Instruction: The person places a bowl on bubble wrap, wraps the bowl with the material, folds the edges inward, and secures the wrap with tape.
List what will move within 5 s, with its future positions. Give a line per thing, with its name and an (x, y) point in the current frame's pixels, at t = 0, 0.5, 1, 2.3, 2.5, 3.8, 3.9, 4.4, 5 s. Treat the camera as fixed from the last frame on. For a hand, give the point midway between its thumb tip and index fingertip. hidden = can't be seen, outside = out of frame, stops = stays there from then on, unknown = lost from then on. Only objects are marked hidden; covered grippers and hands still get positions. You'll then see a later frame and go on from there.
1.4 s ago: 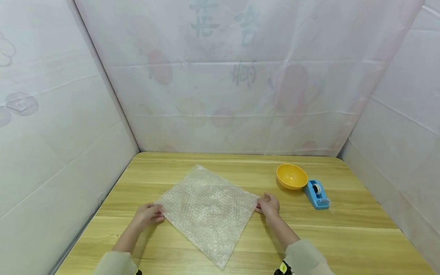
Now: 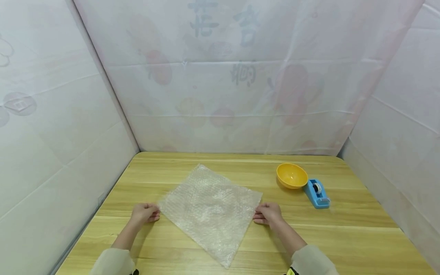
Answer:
clear bubble wrap sheet: (211, 209) (212, 208) (213, 208) (224, 208) (226, 208) (233, 208) stops
left hand: (157, 211) (161, 219) (161, 214) (175, 226) (178, 229) (183, 199) (184, 195) (190, 192) (194, 189)
right hand: (261, 212) (262, 207) (260, 214) (270, 211) (273, 211) (277, 204) (274, 209) (271, 220) (270, 223)

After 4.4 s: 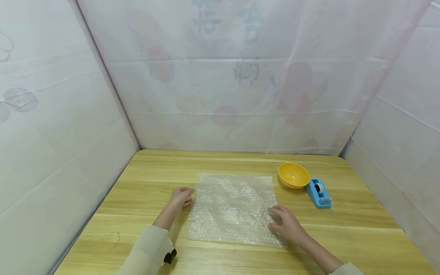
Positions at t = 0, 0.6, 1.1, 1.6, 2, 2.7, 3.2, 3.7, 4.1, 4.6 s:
left hand: (191, 192) (195, 188) (199, 190) stops
right hand: (272, 220) (271, 223) (271, 223) (272, 223) (276, 214) (308, 188) (307, 186) (305, 185) (307, 186) (305, 189)

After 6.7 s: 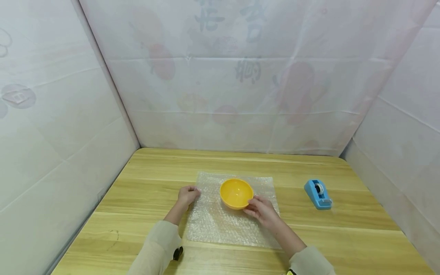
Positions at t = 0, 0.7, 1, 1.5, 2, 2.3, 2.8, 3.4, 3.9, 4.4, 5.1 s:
left hand: (201, 194) (202, 188) (202, 185) (207, 180) (217, 179) (225, 184) (231, 197) (231, 201) (235, 212) stops
right hand: (252, 202) (252, 204) (252, 204) (252, 204) (252, 204) (252, 204) (252, 204) (252, 204) (252, 203) (259, 201) (284, 196)

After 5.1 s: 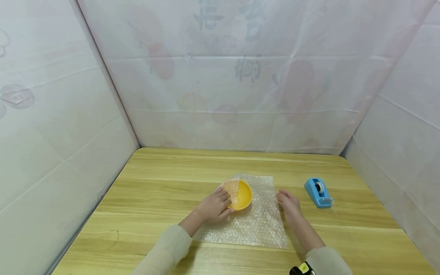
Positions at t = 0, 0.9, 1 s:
right hand: (284, 195) (279, 186) (279, 185)

